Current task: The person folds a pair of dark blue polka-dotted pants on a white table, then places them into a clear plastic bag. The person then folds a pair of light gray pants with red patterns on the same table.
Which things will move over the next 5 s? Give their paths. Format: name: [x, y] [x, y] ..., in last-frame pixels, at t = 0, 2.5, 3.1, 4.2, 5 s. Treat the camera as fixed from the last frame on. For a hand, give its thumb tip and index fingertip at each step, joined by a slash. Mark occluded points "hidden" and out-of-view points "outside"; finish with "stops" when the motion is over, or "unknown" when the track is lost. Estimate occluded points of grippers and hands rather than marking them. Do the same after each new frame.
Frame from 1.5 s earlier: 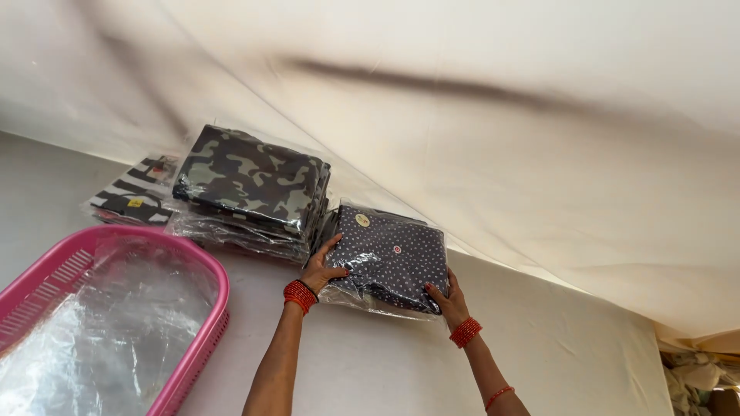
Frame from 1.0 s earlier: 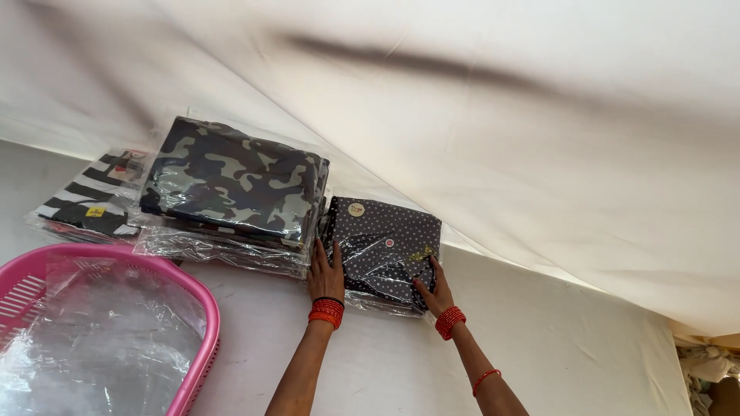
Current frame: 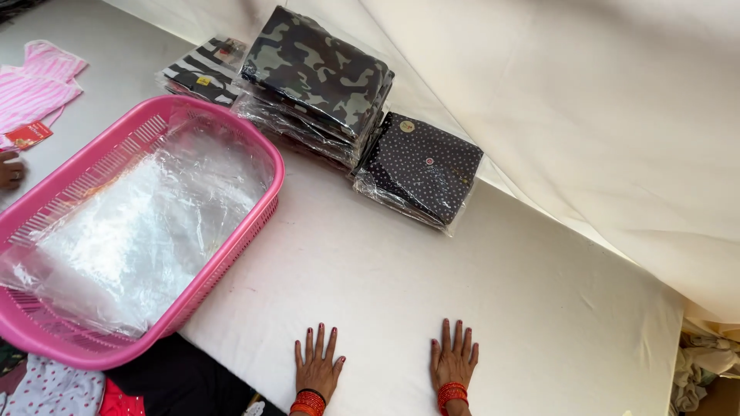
light gray pants with red pattern: hidden outside outside outside [399, 372]
right hand: [434, 339]/[447, 318] outside/[440, 415] outside outside outside

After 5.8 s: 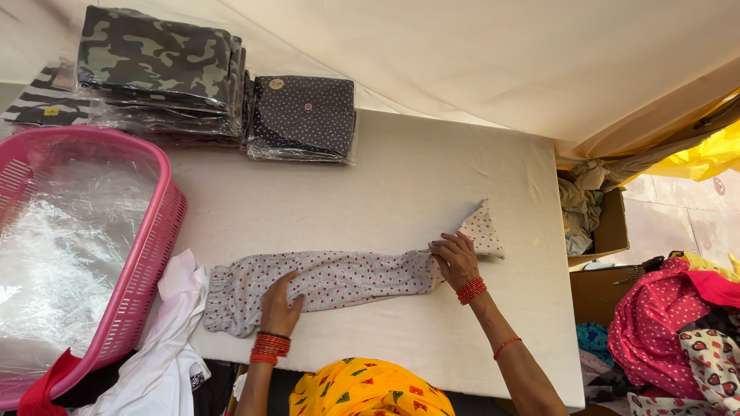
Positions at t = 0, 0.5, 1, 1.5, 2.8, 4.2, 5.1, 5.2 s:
light gray pants with red pattern: [341, 278] [389, 310] [378, 225] [374, 231] [359, 284] [352, 278] stops
left hand: [302, 300]/[294, 273] [387, 303]/[377, 290] [216, 205]/[204, 205] [188, 233]/[202, 225] [222, 329]/[193, 325] [336, 336]/[326, 308] [357, 363]/[364, 352] [358, 363]/[364, 352]
right hand: [437, 254]/[435, 249] [517, 228]/[521, 222] [562, 186]/[572, 187] [548, 284]/[546, 274] [559, 324]/[583, 334] [381, 271]/[380, 248] [380, 268]/[380, 266] [379, 266]/[381, 265]

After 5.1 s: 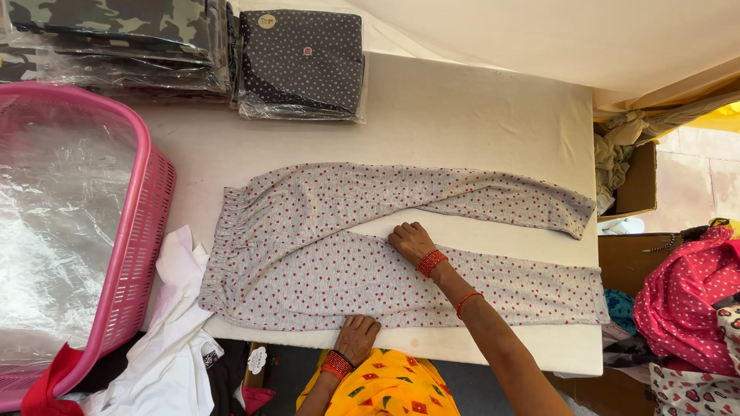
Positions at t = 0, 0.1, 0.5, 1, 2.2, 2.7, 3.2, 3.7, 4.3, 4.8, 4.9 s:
left hand: [371, 337]/[377, 326] [371, 337]/[378, 326] [373, 344]/[379, 333] [381, 329]/[376, 329] [386, 304]/[381, 322] [392, 310]/[392, 306] [422, 340]/[430, 308] [370, 275]/[370, 256] [333, 235]/[334, 212] [364, 235]/[363, 212] [360, 232]/[358, 210]
right hand: [395, 240]/[394, 238] [394, 237]/[396, 236] [399, 226]/[401, 219] [388, 241]/[390, 238] [376, 227]/[380, 226] [373, 247]/[372, 229] [408, 230]/[410, 229] [407, 271]/[414, 247] [486, 284]/[506, 261] [488, 245]/[497, 222] [520, 241]/[534, 222]

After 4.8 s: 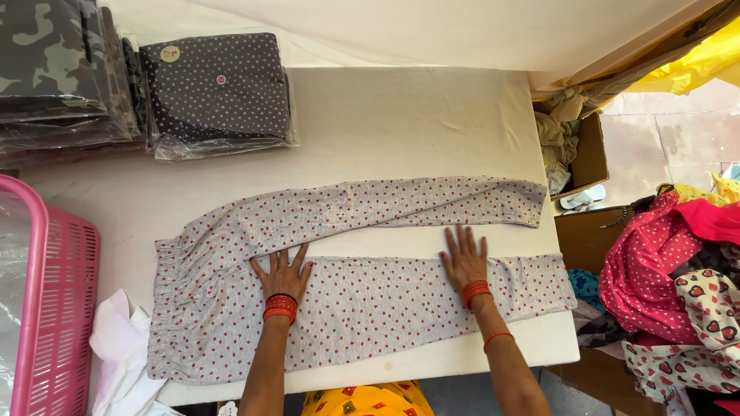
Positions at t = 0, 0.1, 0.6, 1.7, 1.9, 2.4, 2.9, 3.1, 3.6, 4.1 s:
left hand: [313, 266]/[308, 242] [308, 264]/[302, 241] [369, 277]/[368, 253] [219, 310]/[189, 304] [253, 306]/[227, 289] [160, 296]/[130, 298] [163, 291]/[142, 299] [160, 297]/[140, 304] [244, 309]/[209, 296] [209, 339]/[178, 325]
right hand: [441, 253]/[446, 228] [473, 243]/[484, 221] [526, 268]/[545, 249] [501, 272]/[531, 260] [467, 281]/[497, 265] [458, 279]/[486, 264] [463, 277]/[490, 262] [457, 278]/[486, 265] [395, 289]/[419, 266] [506, 269]/[533, 253]

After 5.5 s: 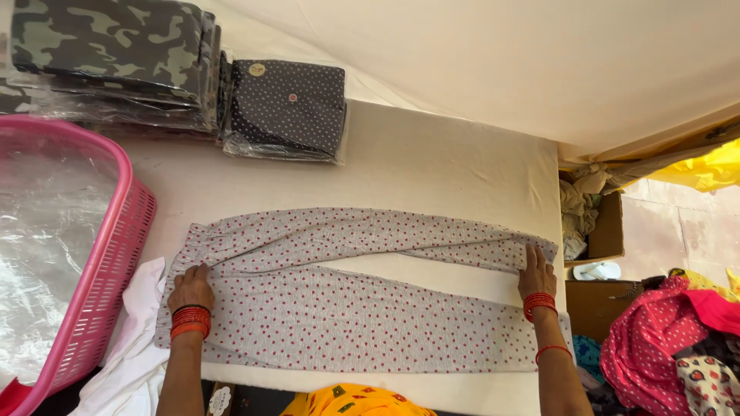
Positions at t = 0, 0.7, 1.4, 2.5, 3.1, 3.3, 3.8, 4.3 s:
light gray pants with red pattern: [353, 284] [364, 282] [356, 316] [355, 325] [356, 325] [357, 324] [363, 320] [363, 320]
left hand: [204, 285]/[204, 268] [241, 220]/[244, 212] [200, 347]/[204, 332] [192, 339]/[187, 345] [196, 345]/[170, 349] [206, 358]/[170, 338] [273, 318]/[257, 296] [347, 284]/[354, 264]
right hand: [524, 272]/[532, 245] [538, 247]/[542, 235] [554, 338]/[551, 329] [563, 337]/[589, 339] [563, 354]/[593, 361] [565, 365]/[593, 362] [472, 327]/[493, 314] [503, 310]/[524, 296]

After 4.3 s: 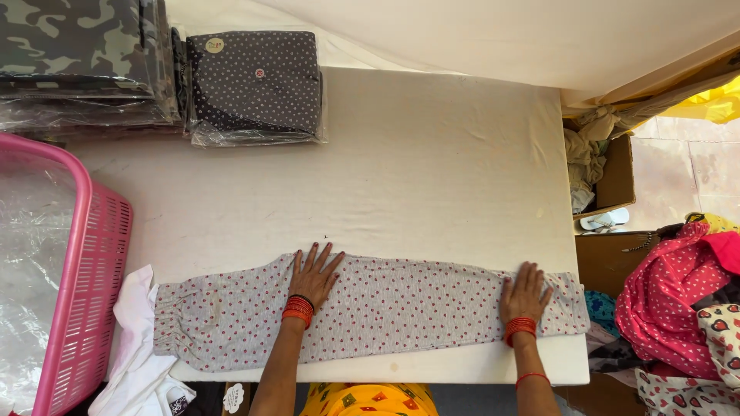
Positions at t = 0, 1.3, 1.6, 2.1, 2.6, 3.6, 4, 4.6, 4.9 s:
light gray pants with red pattern: [362, 306] [362, 290] [364, 284] [361, 283] [358, 264] [364, 271] [355, 272] [355, 271] [362, 271]
left hand: [337, 274]/[342, 252] [295, 240]/[281, 239] [291, 236]/[278, 239] [279, 237]/[272, 234] [294, 247]/[298, 232] [397, 312]/[402, 307] [389, 258]/[387, 241] [383, 256]/[379, 229] [382, 256]/[377, 229]
right hand: [503, 277]/[524, 260] [413, 263]/[423, 247] [509, 287]/[512, 261] [558, 260]/[563, 252] [553, 232]/[572, 217] [569, 258]/[577, 265] [434, 252]/[451, 228] [536, 217]/[558, 206] [535, 219]/[552, 219]

